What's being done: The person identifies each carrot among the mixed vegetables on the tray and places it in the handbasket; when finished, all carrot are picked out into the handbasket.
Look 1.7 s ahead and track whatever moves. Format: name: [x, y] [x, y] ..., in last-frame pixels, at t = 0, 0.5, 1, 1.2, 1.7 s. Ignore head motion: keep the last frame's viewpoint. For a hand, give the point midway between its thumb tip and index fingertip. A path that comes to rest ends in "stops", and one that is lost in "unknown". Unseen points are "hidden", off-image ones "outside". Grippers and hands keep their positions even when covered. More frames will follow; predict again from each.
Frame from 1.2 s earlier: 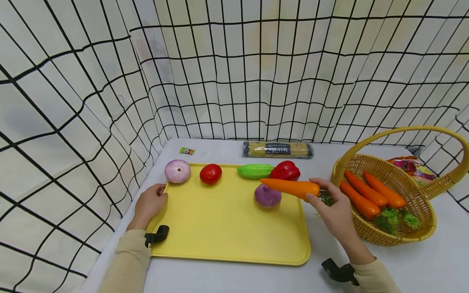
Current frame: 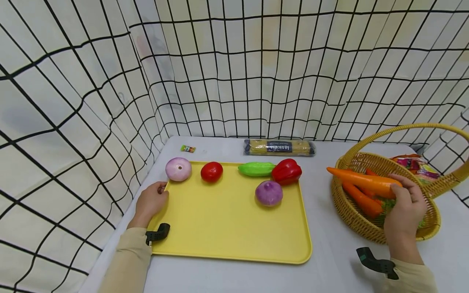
orange carrot with green leaves: [369, 182] [388, 187] [382, 183] [373, 188] [360, 197]
right hand: [382, 176] [408, 180] [390, 179] [375, 182] [354, 194]

